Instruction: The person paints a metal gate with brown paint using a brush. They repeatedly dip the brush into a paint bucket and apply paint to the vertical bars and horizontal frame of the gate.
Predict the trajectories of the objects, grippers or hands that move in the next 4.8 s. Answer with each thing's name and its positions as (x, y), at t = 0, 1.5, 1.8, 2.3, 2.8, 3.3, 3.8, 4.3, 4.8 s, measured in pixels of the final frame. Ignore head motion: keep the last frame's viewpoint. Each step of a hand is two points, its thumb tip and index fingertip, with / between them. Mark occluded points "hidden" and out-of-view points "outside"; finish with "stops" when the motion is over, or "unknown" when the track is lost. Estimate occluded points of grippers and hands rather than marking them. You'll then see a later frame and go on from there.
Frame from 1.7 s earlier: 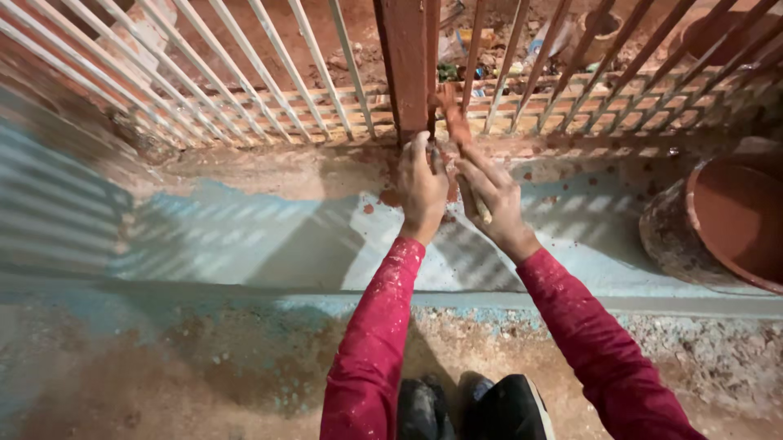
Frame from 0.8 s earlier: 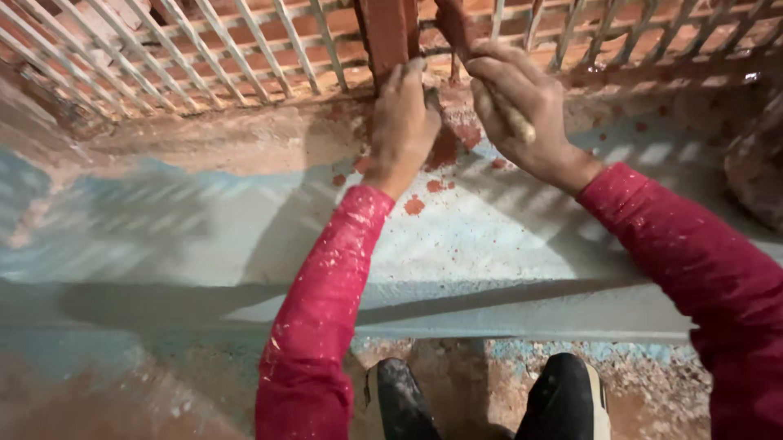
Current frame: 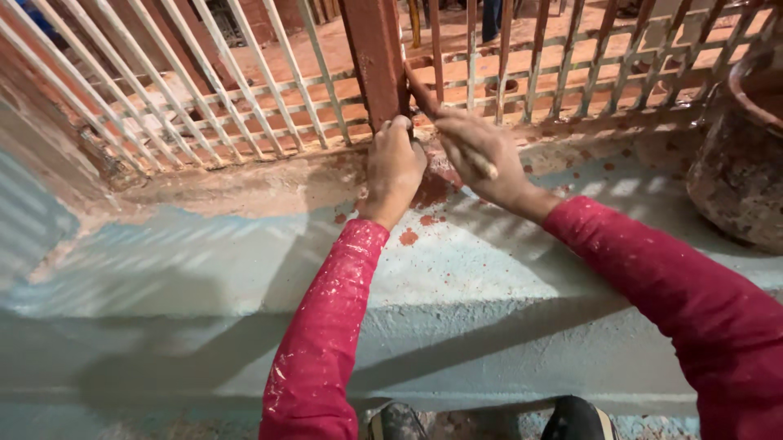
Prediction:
wooden-handled paintbrush: (440, 120) (479, 118) (480, 116) (476, 134) (494, 121) (500, 110) (505, 102) (516, 89) (512, 103)
left hand: (412, 140)/(409, 128) (428, 137)/(421, 105) (436, 130)/(426, 103) (438, 130)/(426, 97) (452, 129)/(441, 94) (443, 131)/(439, 93) (443, 133)/(437, 97) (449, 133)/(440, 96) (447, 137)/(436, 102)
right hand: (444, 142)/(435, 127) (482, 125)/(473, 114) (480, 130)/(473, 119) (478, 144)/(473, 132) (495, 137)/(485, 122) (503, 117)/(496, 110) (508, 114)/(499, 108) (527, 100)/(518, 86) (517, 116)/(509, 107)

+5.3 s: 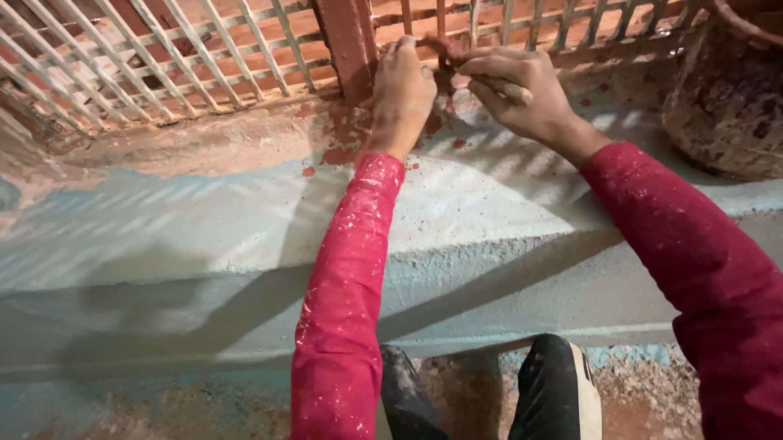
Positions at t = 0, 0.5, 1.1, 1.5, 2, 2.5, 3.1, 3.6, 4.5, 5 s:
wooden-handled paintbrush: (469, 67) (446, 64) (494, 32) (479, 71) (502, 61) (526, 41) (557, 13) (536, 17) (505, 51) (526, 18)
left hand: (424, 64)/(408, 36) (395, 64)/(379, 33) (397, 62)/(381, 30) (412, 62)/(402, 26) (421, 59)/(402, 21) (434, 68)/(418, 22) (449, 66)/(439, 25) (468, 63)/(452, 28) (453, 58)/(443, 29) (444, 57)/(436, 24)
right hand: (467, 84)/(458, 69) (452, 82)/(443, 69) (486, 40)/(476, 32) (486, 84)/(470, 81) (516, 84)/(492, 82) unknown

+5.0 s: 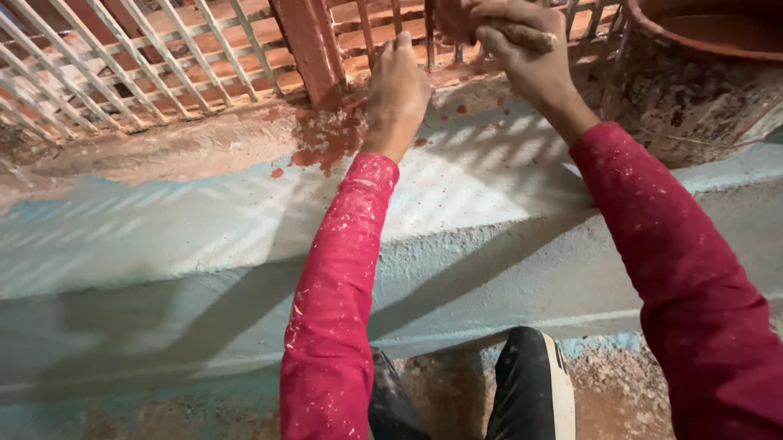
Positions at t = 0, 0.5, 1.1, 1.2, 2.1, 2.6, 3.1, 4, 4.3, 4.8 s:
wooden-handled paintbrush: (480, 24) (483, 38) (500, 42) (500, 45) (533, 25) (514, 29) (506, 41) (535, 31) (526, 35) (534, 35)
left hand: (409, 64)/(401, 32) (414, 70)/(399, 34) (434, 68)/(422, 38) (434, 66)/(422, 36) (427, 72)/(416, 34) (430, 74)/(416, 40) (433, 69)/(420, 38) (437, 69)/(426, 39) (441, 61)/(429, 29) (448, 73)/(439, 34)
right hand: (483, 30)/(474, 16) (488, 41)/(483, 24) (498, 42)/(489, 31) (505, 48)/(501, 38) (508, 12)/(512, 26) (508, 37)/(501, 35) (511, 44)/(506, 36) (516, 24)/(518, 14) (524, 30)/(514, 25) (523, 27)/(524, 18)

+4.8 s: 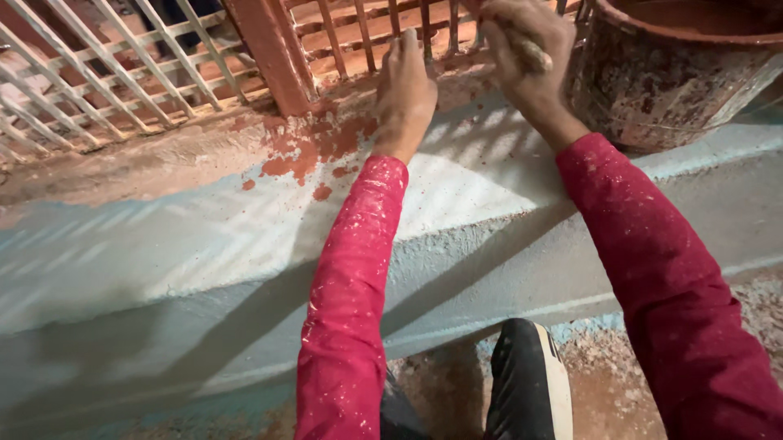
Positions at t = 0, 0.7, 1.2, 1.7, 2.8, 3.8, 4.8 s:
wooden-handled paintbrush: (502, 27) (482, 34) (486, 26) (476, 56) hidden (508, 43) (507, 41)
left hand: (419, 69)/(406, 30) (430, 59)/(420, 18) (434, 64)/(424, 12) (435, 65)/(424, 16) (429, 68)/(424, 24) (431, 65)/(421, 22) (436, 62)/(425, 24)
right hand: (490, 20)/(490, 10) (479, 34)/(469, 23) (481, 12)/(474, 16) (475, 47)/(458, 38) unknown

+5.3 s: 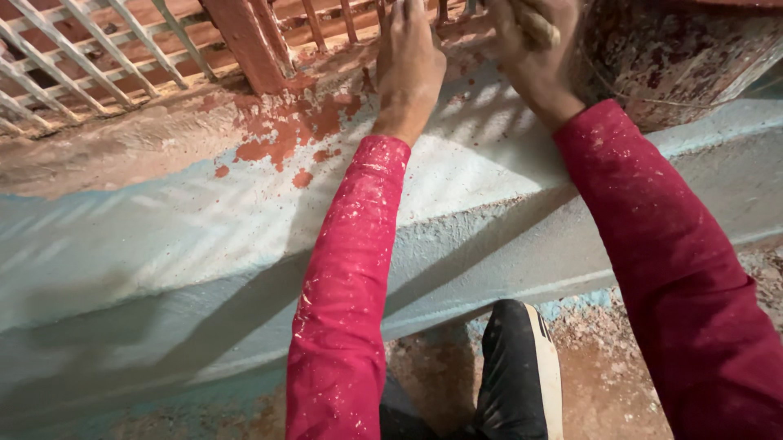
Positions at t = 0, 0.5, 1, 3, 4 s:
wooden-handled paintbrush: (529, 17) (512, 26) (504, 28) hidden (518, 20)
right hand: outside/(499, 14) outside/(494, 16) (489, 9)/(484, 17) unknown

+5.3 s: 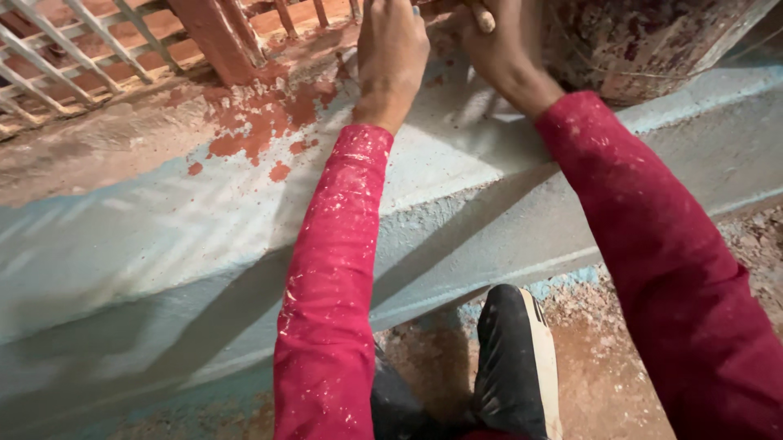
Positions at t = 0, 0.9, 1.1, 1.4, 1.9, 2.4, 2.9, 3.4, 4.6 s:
wooden-handled paintbrush: hidden outside (641, 26) (622, 68) (693, 90) (674, 118) (568, 129) (481, 137) outside
paint-stained bucket of brown paint: (642, 32) (601, 91) (592, 109) (604, 104) (616, 90) (579, 118) (484, 169) (414, 197) (318, 177)
left hand: (411, 11)/outside (541, 114)/(534, 122) (531, 137)/(530, 136) (532, 121)/(531, 126) (548, 106)/(548, 111) (503, 119)/(502, 124) (414, 175)/(411, 171) (341, 192)/(336, 190) (469, 42)/(437, 29)

